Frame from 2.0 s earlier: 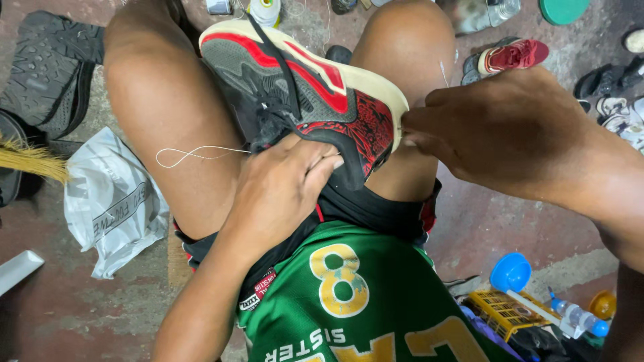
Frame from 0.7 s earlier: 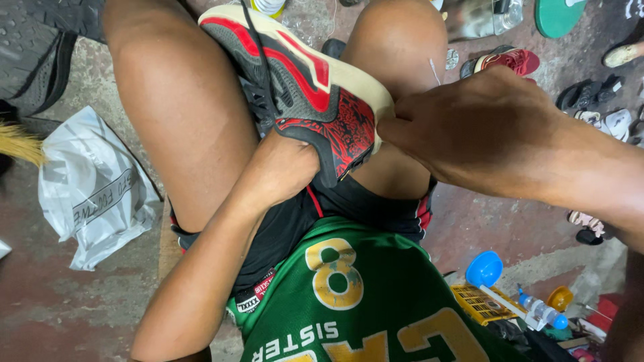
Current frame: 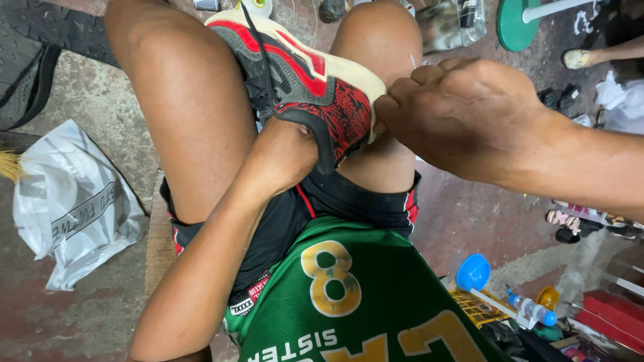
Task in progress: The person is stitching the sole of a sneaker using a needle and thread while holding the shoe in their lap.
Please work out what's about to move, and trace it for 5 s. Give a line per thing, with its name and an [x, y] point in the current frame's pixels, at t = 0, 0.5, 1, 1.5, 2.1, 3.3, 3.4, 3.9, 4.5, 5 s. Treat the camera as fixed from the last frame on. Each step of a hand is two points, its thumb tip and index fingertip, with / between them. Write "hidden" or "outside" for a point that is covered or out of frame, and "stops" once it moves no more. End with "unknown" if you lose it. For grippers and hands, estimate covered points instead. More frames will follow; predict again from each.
red, grey and cream sneaker: [300, 82] [294, 76] [304, 80] [306, 87] [351, 61] [327, 72] [329, 68] [324, 68] [308, 65] [308, 65]
wooden-handled stitching awl: hidden [501, 81] [549, 28] [548, 39] hidden hidden hidden hidden [463, 40] [447, 99]
white stitching thread: [413, 62] [406, 59] [387, 126] [395, 122] [377, 123] [334, 120] [340, 124] [367, 145] [353, 163] [356, 146]
left hand: [332, 137]/[344, 125] [327, 131]/[341, 125] [323, 130]/[334, 124] [277, 142]/[291, 125] [366, 112]/[365, 106] [304, 117]/[302, 64] [304, 117]/[303, 66] [362, 165]/[368, 78] [367, 170]/[342, 60] [363, 159]/[325, 55]
right hand: [410, 122]/[407, 115] [400, 117]/[400, 109] [403, 116]/[423, 92] [413, 118]/[414, 109] [397, 151]/[395, 131] [368, 152]/[377, 145] [374, 151]/[381, 145] [395, 138]/[404, 133] [456, 18]/[452, 28] [454, 68]/[440, 70]

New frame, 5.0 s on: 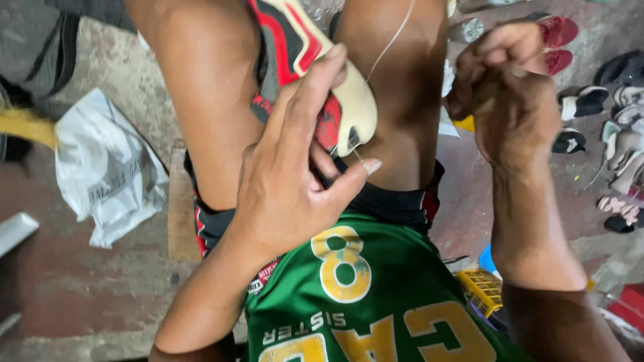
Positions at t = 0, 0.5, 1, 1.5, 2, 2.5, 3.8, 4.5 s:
red, grey and cream sneaker: [310, 65] [303, 64] [321, 70] [318, 57] [334, 60] [362, 71] [340, 67] [334, 73]
wooden-handled stitching awl: [485, 99] [446, 114] [407, 131] [423, 149] [422, 162] [426, 152] [432, 160] [422, 167]
white stitching thread: [359, 161] [354, 159] [399, 135] [450, 158] [281, 163] [276, 100] [413, 154] [410, 68]
left hand: [369, 172]/[328, 56] [369, 170]/[327, 52] [291, 133]/[287, 112] [358, 168]/[352, 146] [236, 160]/[203, 200] [347, 151]/[357, 136] [320, 136]/[296, 168] [338, 156]/[352, 145]
right hand: [499, 62]/[483, 62] [386, 163]/[387, 113] [362, 166]/[369, 94] [373, 176]/[403, 127] [367, 171]/[398, 129] [373, 164]/[406, 122] [377, 170]/[404, 132] [375, 179]/[396, 139]

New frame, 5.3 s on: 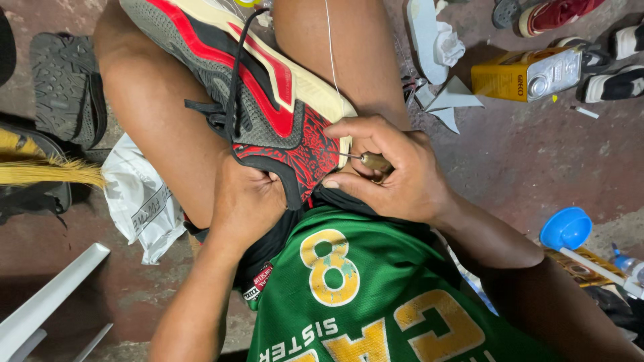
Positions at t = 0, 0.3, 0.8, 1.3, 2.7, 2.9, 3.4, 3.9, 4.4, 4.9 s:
red, grey and cream sneaker: [254, 90] [251, 88] [255, 89] [263, 94] [256, 86] [246, 76] [245, 83] [260, 89] [266, 92] [278, 115]
wooden-handled stitching awl: [370, 160] [373, 159] [383, 173] [349, 97] [384, 119] [374, 111] [373, 84] [393, 90] [411, 103] [508, 110]
white stitching thread: [332, 55] [330, 54] [330, 55] [326, 23] [332, 142] [325, 136] [323, 128] [330, 126] [361, 110] [389, 96]
left hand: [292, 158]/[300, 158] [286, 159]/[297, 163] [295, 165]/[295, 160] [281, 159]/[286, 153] [300, 163]/[306, 158] [301, 162]/[309, 159] [288, 171]/[289, 176] [283, 162]/[293, 168] [296, 190]/[307, 151] [250, 134]/[264, 99]
right hand: [329, 181]/[333, 130] [328, 178]/[335, 129] [357, 200]/[358, 101] [361, 117]/[328, 69] [358, 131]/[365, 143] [336, 118]/[347, 131] [328, 90]/[341, 109] [353, 84]/[363, 107] [398, 67]/[393, 91] [522, 73]/[497, 75]

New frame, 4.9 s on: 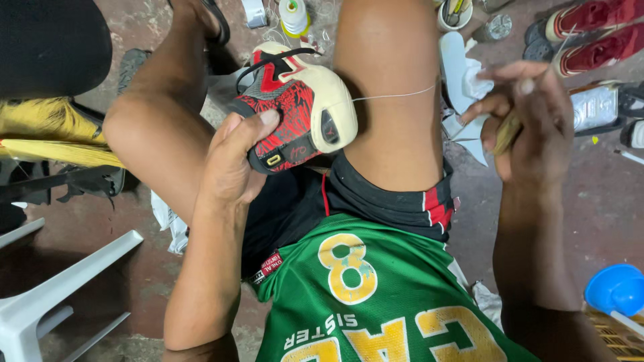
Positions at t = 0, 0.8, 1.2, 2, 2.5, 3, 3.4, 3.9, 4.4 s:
red, grey and cream sneaker: [294, 106] [271, 119] [265, 111] [236, 57] [242, 54] [231, 52] [215, 62] [205, 64] [213, 70]
wooden-handled stitching awl: [511, 119] [385, 139] [403, 126] [364, 126] [366, 121] [364, 114] [348, 106] stops
left hand: [267, 117]/[284, 92] [214, 105]/[249, 93] [252, 132]/[253, 93] [298, 124]/[295, 107] [302, 122]/[299, 103] [311, 122]/[308, 105] stops
right hand: [523, 83]/[499, 85] [371, 123]/[354, 124] [406, 109]/[386, 113] [368, 136]/[350, 108] [368, 131]/[350, 102] [372, 125]/[354, 94] [386, 132]/[360, 100] [372, 112]/[351, 102] [393, 123]/[353, 99]

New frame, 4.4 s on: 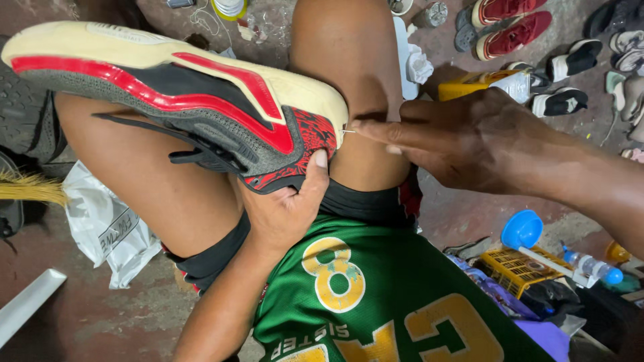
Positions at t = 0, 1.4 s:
left hand: [322, 154]/[315, 143] [300, 197]/[293, 188]
right hand: [405, 152]/[365, 129] [358, 147]/[364, 136]

